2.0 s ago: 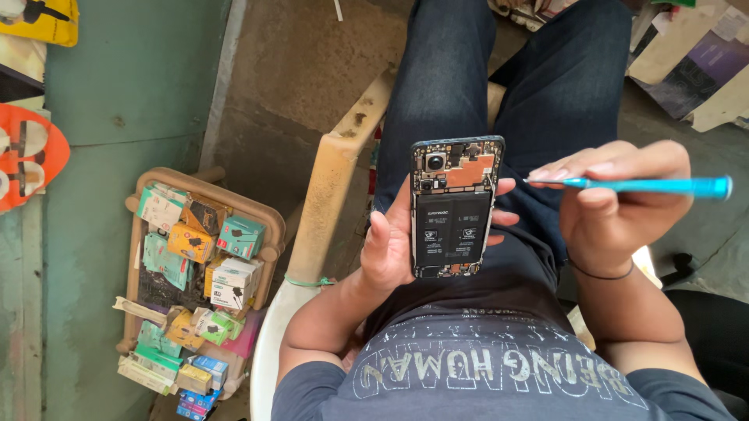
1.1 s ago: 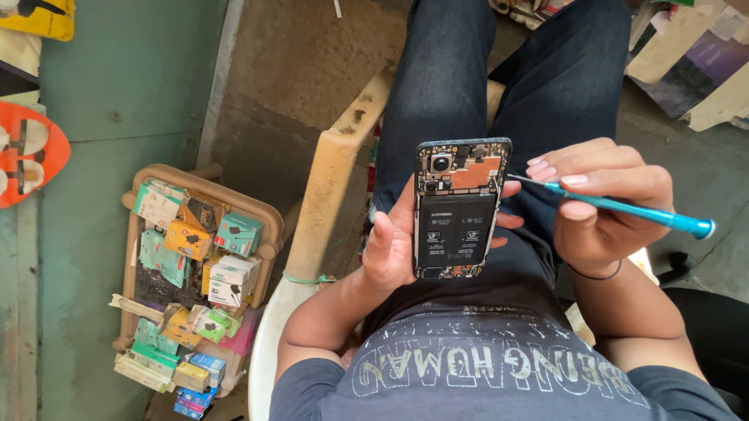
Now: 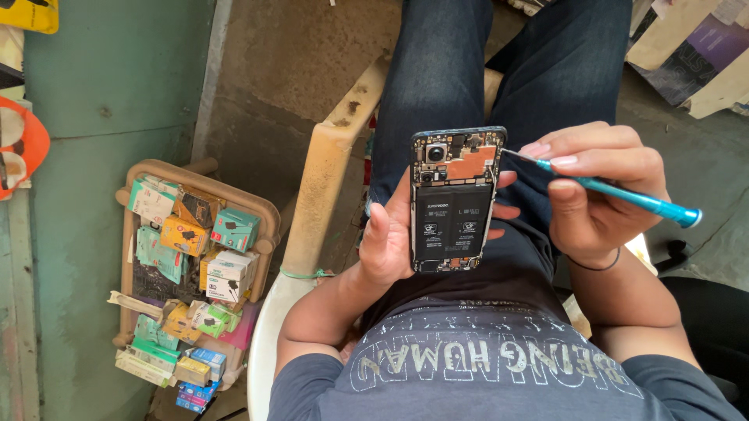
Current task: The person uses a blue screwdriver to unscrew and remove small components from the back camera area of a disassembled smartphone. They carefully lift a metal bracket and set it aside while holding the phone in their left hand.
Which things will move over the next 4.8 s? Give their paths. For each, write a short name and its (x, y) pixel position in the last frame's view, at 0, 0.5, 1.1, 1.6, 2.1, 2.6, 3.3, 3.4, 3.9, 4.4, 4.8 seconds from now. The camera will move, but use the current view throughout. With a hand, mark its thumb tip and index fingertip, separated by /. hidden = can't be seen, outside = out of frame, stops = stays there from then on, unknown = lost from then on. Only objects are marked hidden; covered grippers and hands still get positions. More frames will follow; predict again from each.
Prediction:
blue screwdriver: (604, 187) (576, 183) (584, 182) (606, 172) (599, 169) (607, 166) (586, 172) (603, 148) (603, 103) (608, 140) (598, 120)
left hand: (363, 205)/(457, 141) (366, 203)/(460, 146) (377, 195)/(467, 138) (375, 192)/(469, 134) (371, 191)/(466, 133) (365, 193)/(455, 133) (377, 206)/(458, 139) (378, 205)/(459, 140) (391, 188)/(459, 137) (391, 188)/(459, 140) (401, 180)/(461, 142)
right hand: (553, 178)/(573, 158) (516, 173)/(533, 154) (523, 172)/(543, 153) (547, 160)/(574, 139) (542, 161)/(575, 142) (550, 154)/(583, 135) (524, 147)/(550, 137) (539, 137)/(565, 119) (569, 106)/(563, 106) (567, 138)/(581, 116) (575, 119)/(568, 117)

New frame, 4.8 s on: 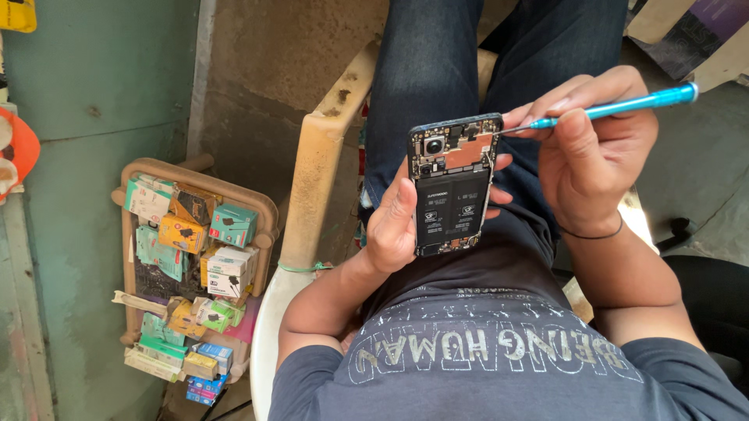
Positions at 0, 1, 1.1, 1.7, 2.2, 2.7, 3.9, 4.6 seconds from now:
opened smartphone: (453, 186) (452, 184) (453, 183) (460, 186) (464, 184) (467, 180) (473, 179) (475, 179)
blue screwdriver: (597, 112) (604, 163) (601, 165) (578, 151) (571, 146) (583, 129) (602, 126) (612, 115)
left hand: (400, 179)/(459, 137) (400, 179)/(460, 133) (402, 178)/(461, 134) (405, 166)/(483, 163) (410, 160)/(490, 165) (413, 154)/(494, 164) (421, 151)/(504, 163) (423, 152)/(507, 161)
right hand: (574, 112)/(566, 109) (554, 152)/(575, 131) (547, 148)/(565, 130) (517, 131)/(569, 106) (504, 157)/(594, 155) (545, 124)/(629, 121) (545, 139)/(649, 120) (553, 138)/(698, 102)

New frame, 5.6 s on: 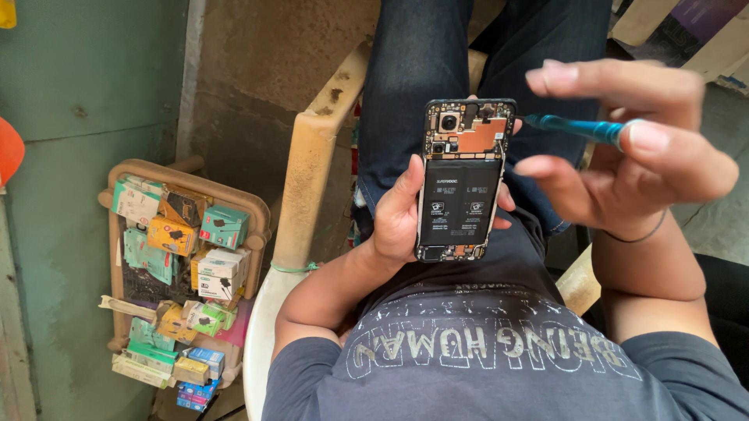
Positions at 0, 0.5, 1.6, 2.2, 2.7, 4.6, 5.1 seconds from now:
opened smartphone: (461, 181) (460, 181) (467, 184) (467, 184) (469, 181) (445, 171) (456, 180)
blue screwdriver: (578, 127) (575, 126) (545, 134) (516, 140) (530, 111) hidden (693, 70)
left hand: (409, 155)/(491, 163) (408, 155)/(491, 166) (418, 164)/(488, 161) (422, 161)/(485, 158) (425, 156)/(497, 164) (399, 137)/(482, 119) (403, 150)/(494, 147)
right hand: (529, 144)/(642, 126) (557, 130)/(631, 113) (524, 138)/(560, 78) (525, 138)/(529, 91) (523, 121)/(561, 83) unknown

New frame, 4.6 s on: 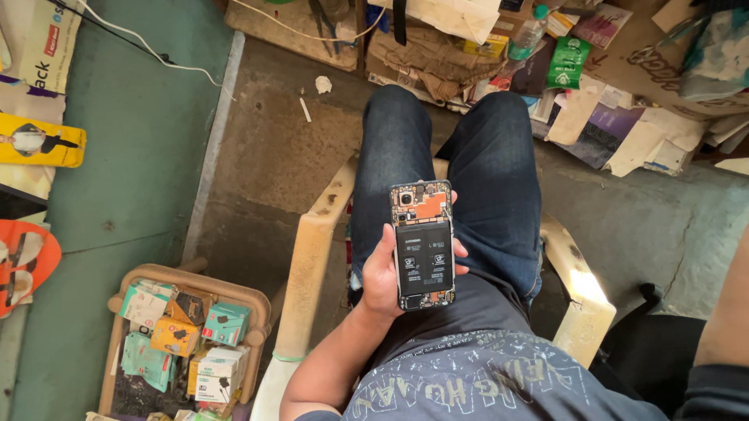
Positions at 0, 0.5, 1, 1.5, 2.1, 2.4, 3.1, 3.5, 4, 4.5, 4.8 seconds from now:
opened smartphone: (424, 246) (433, 251) (429, 259) (429, 258) (415, 240) (417, 236) (442, 219) (429, 223) (422, 237) (425, 252) (427, 255)
blue screwdriver: hidden (572, 157) (518, 217) (537, 215) (487, 221) (469, 235) (473, 286) (464, 274) (487, 232) (559, 216) (541, 214)
left hand: (383, 220)/(448, 202) (386, 229)/(460, 222) (384, 242)/(446, 227) (386, 243)/(443, 214) (369, 234)/(415, 186) (369, 228)/(412, 178) (357, 193)/(388, 158) (364, 198)/(400, 169) (346, 206)/(435, 184) (354, 214)/(444, 199) (357, 220)/(446, 205)

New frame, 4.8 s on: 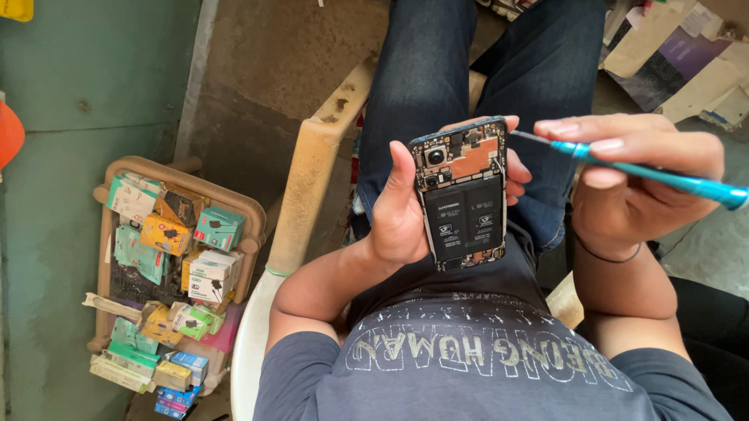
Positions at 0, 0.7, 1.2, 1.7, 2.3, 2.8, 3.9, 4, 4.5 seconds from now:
blue screwdriver: (630, 167) (588, 193) (604, 191) (646, 110) (588, 82) (627, 192) (622, 178) (639, 145) (605, 83)
left hand: (386, 141)/(495, 137) (387, 147)/(496, 143) (402, 167)/(493, 137) (406, 167)/(498, 147) (411, 165)/(501, 153) (400, 160)/(495, 157) (409, 176)/(495, 148) (410, 176)/(496, 150) (418, 179)/(501, 158)
right hand: (589, 175)/(615, 141) (541, 181)/(564, 163) (538, 170)/(556, 154) (590, 121)/(600, 111) (572, 106)/(562, 103) (576, 183)/(598, 158) (558, 168)/(575, 145) (579, 152)/(593, 126) (581, 98)/(580, 95)

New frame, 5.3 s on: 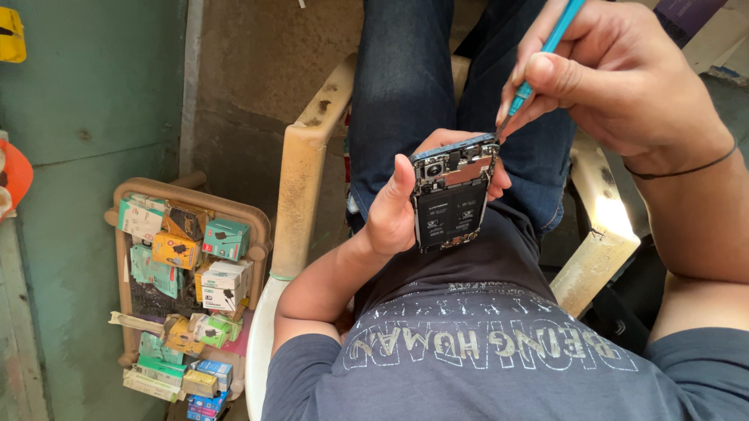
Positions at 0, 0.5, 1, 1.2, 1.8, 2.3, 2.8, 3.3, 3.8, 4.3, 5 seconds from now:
opened smartphone: (452, 195) (455, 197) (457, 200) (458, 203) (450, 202) (458, 208) (461, 210) (463, 209) (464, 208) (466, 206) (492, 225)
blue screwdriver: (547, 54) (538, 61) (535, 65) (549, 62) (559, 216) (594, 193) (599, 197) (605, 191) (602, 194) (600, 198) (614, 224)
left hand: (394, 156)/(483, 150) (395, 153)/(486, 151) (400, 157)/(490, 161) (405, 162)/(494, 161) (395, 170)/(483, 159) (396, 181)/(491, 171) (401, 186)/(497, 173) (404, 180)/(499, 170) (407, 188)/(500, 170) (416, 207)/(501, 169) (444, 257)/(511, 176)
right hand: (536, 65)/(529, 77) (536, 66)/(527, 81) (530, 73)/(518, 90) (557, 53)/(539, 72) (492, 174)/(506, 153) (501, 184)/(518, 165) (507, 186)/(525, 168) (511, 184)/(529, 166) (511, 183)/(530, 169) (508, 175)/(531, 176) (527, 201)/(543, 197)

